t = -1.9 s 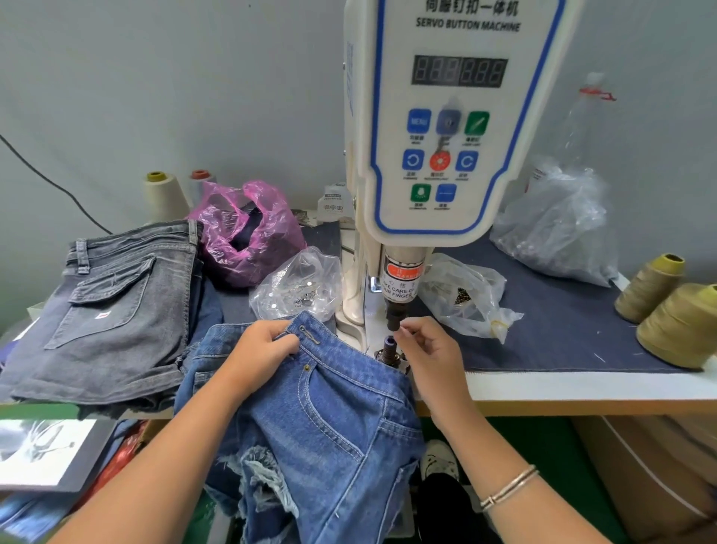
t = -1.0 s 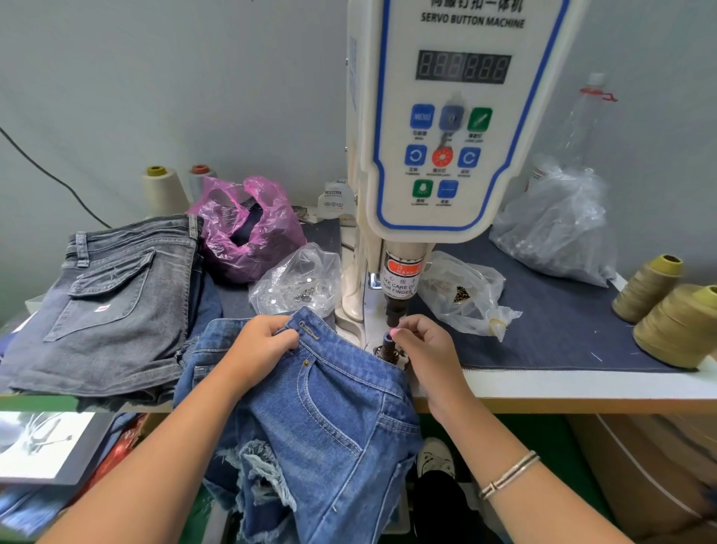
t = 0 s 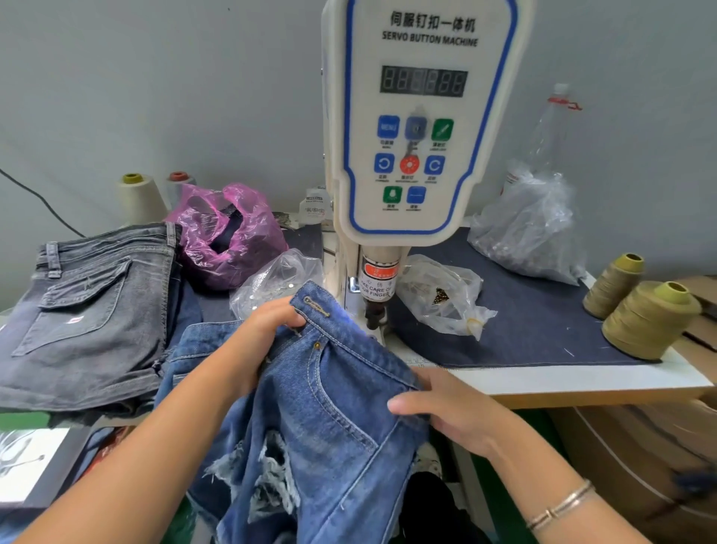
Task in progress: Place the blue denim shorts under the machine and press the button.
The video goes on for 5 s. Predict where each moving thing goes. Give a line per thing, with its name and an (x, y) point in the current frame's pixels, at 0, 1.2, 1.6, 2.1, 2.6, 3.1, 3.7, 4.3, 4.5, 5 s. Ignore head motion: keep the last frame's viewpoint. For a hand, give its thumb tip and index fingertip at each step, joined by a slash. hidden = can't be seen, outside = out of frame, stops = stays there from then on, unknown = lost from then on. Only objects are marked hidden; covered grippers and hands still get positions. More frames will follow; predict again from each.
blue ripped denim shorts: (300, 426) (330, 413) (335, 409) (336, 407) (332, 414) (332, 413) (331, 412) (330, 411) (331, 412) (338, 410)
left hand: (293, 324)/(293, 328) (307, 299)/(311, 303) (295, 296)/(295, 295) (291, 296)/(285, 290) (291, 296)/(258, 287) (293, 298)/(270, 287) (289, 296)/(258, 287) (290, 295)/(262, 285) (290, 295)/(266, 286) (311, 296)/(316, 285)
right hand: (383, 412)/(367, 392) (404, 337)/(426, 298) (399, 322)/(406, 297) (390, 322)/(399, 299) (389, 321)/(400, 304) (388, 324)/(399, 305) (388, 324)/(401, 311) (389, 323)/(401, 310) (389, 323)/(401, 309) (400, 339)/(394, 337)

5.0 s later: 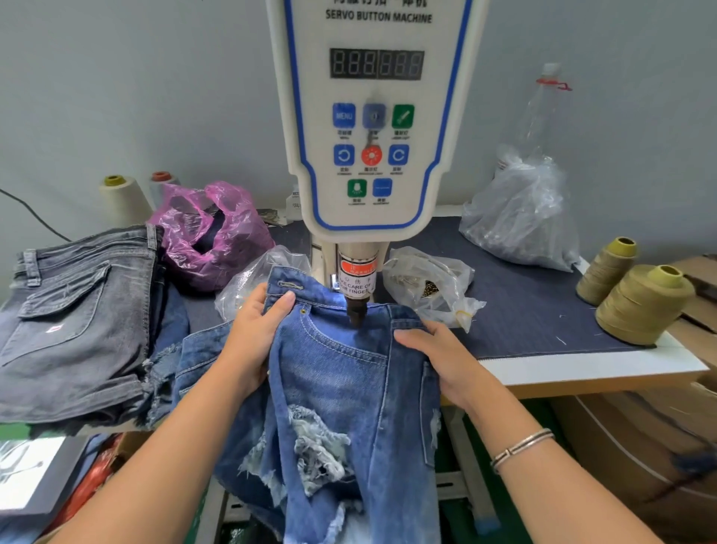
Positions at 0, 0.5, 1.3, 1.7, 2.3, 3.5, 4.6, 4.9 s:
blue ripped denim shorts: (325, 409) (329, 410) (327, 411) (328, 411) (326, 410) (325, 411) (342, 415) (358, 428)
left hand: (296, 294)/(299, 283) (280, 297)/(281, 289) (274, 295)/(263, 283) (274, 297)/(273, 289) (271, 300)/(269, 288) (271, 298)/(258, 289) (267, 301)/(294, 317) (265, 319)/(281, 321)
right hand: (386, 335)/(379, 333) (377, 303)/(368, 307) (373, 303)/(361, 313) (372, 298)/(363, 310) (369, 304)/(358, 317) (366, 307)/(356, 324) (430, 345)/(386, 344) (489, 384)/(442, 359)

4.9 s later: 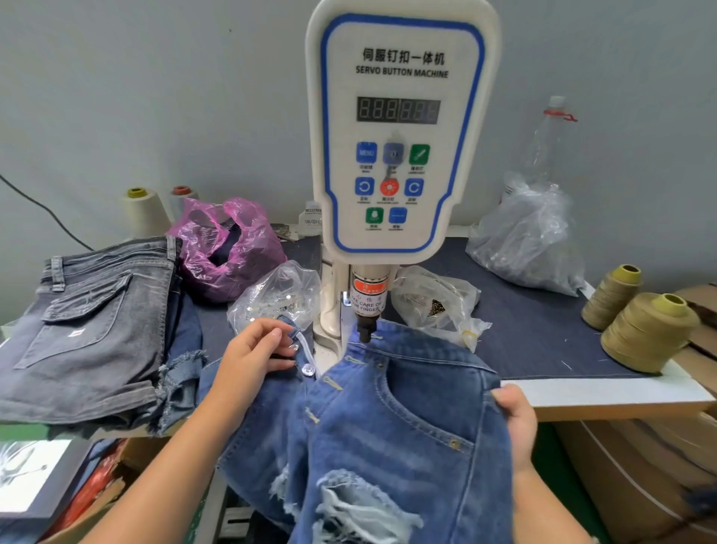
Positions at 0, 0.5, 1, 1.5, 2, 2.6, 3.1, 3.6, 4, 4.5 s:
blue ripped denim shorts: (364, 443) (283, 452) (137, 409) (84, 357) (101, 359) (120, 357) stops
left hand: (276, 331)/(292, 335) (198, 340)/(285, 376) (116, 274)/(141, 246) (47, 160)/(63, 144) (241, 271)/(259, 252) (285, 313)/(299, 309) (284, 313)/(289, 313) (291, 310)/(294, 313) (322, 315)/(321, 326) (359, 349)/(359, 362)
right hand: (495, 405)/(449, 378) (272, 349)/(256, 336) (215, 357)/(215, 332) (111, 278)/(140, 222) (155, 382)/(162, 330) (415, 331)/(401, 331) (417, 351)/(405, 348) (416, 351)/(406, 348) (415, 346)/(402, 340) (352, 358)/(352, 351)

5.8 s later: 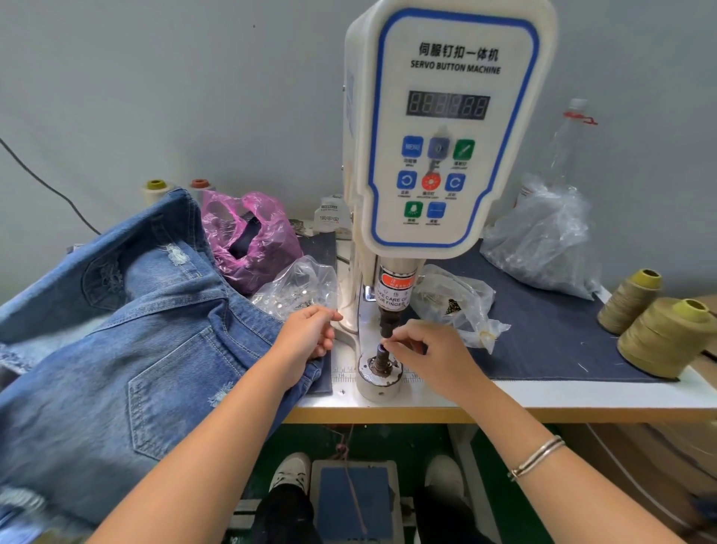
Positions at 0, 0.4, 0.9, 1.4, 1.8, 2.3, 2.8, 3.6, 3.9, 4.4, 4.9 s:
left hand: (328, 316)/(340, 320) (328, 316)/(339, 318) (327, 317)/(339, 320) (328, 318)/(340, 321) (332, 315)/(341, 320) (376, 331)/(384, 341) (381, 338)/(386, 346) (384, 336)/(389, 345) (383, 338)/(385, 346) (383, 341)/(383, 345) (317, 354)/(322, 320)
right hand: (384, 342)/(381, 343) (459, 291)/(460, 299) (453, 307)/(453, 308) (451, 307)/(448, 304) (449, 311)/(452, 308) (386, 341)/(388, 337) (380, 343)/(383, 338) (414, 350)/(419, 336) (410, 354)/(414, 340) (407, 356)/(410, 342) (422, 362)/(412, 356)

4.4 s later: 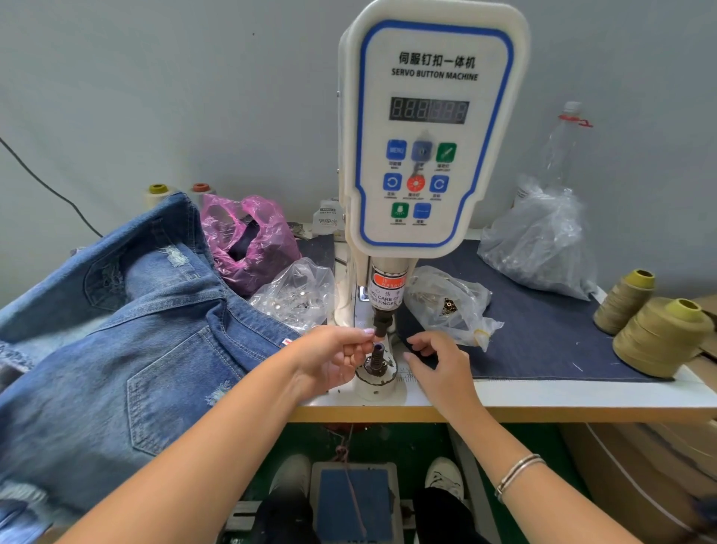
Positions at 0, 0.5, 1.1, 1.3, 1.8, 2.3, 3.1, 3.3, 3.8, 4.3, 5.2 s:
blue ripped denim shorts: (146, 350) (146, 350) (142, 358) (147, 350) (174, 344) (177, 375) (203, 405) (211, 406) (227, 400) (268, 427) (288, 424)
left hand: (378, 340)/(377, 344) (313, 354)/(318, 321) (292, 340)/(292, 331) (288, 301)/(282, 303) (258, 253)/(257, 232) (224, 250)/(213, 269) (296, 346)/(259, 361) (307, 341)/(267, 359) (313, 300)/(278, 328) (330, 374)/(335, 366) (332, 342)/(326, 342)
right hand: (402, 355)/(405, 342) (416, 362)/(406, 355) (330, 394)/(320, 385) (267, 386)/(301, 326) (283, 290)/(279, 296) (299, 308)/(285, 316) (340, 433)/(353, 408) (348, 432)/(375, 427) (359, 463)/(342, 448) (420, 397)/(392, 373) (393, 357)/(381, 331)

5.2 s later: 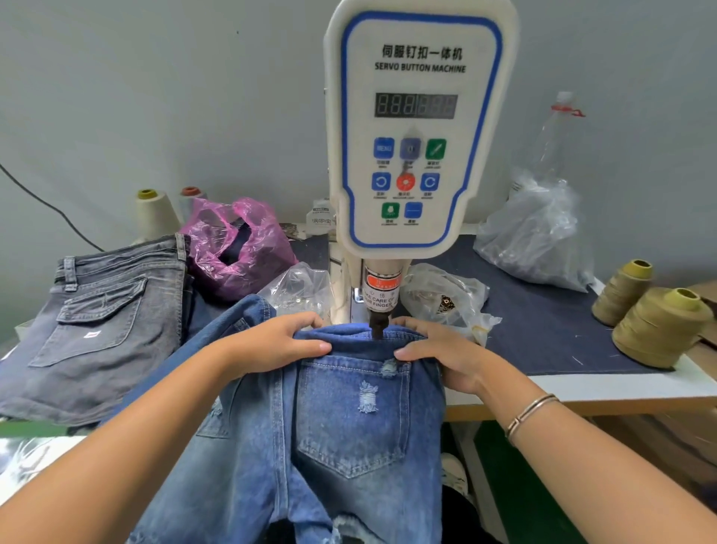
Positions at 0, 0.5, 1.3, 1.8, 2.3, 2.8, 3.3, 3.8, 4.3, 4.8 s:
blue ripped denim shorts: (286, 432) (278, 418) (278, 423) (276, 422) (278, 423) (278, 420) (277, 421) (278, 421) (277, 428) (274, 429)
left hand: (329, 345)/(322, 346) (317, 346)/(333, 329) (314, 349)/(330, 330) (314, 349)/(329, 332) (314, 348)/(330, 332) (314, 348)/(328, 333) (315, 347)/(329, 332) (314, 349)/(328, 334) (313, 357)/(337, 340) (309, 355)/(329, 339)
right hand: (391, 358)/(378, 332) (380, 329)/(372, 308) (390, 346)/(389, 306) (388, 344)/(388, 307) (389, 342)/(387, 308) (388, 343)/(386, 308) (388, 342)/(386, 307) (389, 343)/(384, 309) (456, 284)/(449, 291) (452, 301)/(449, 300)

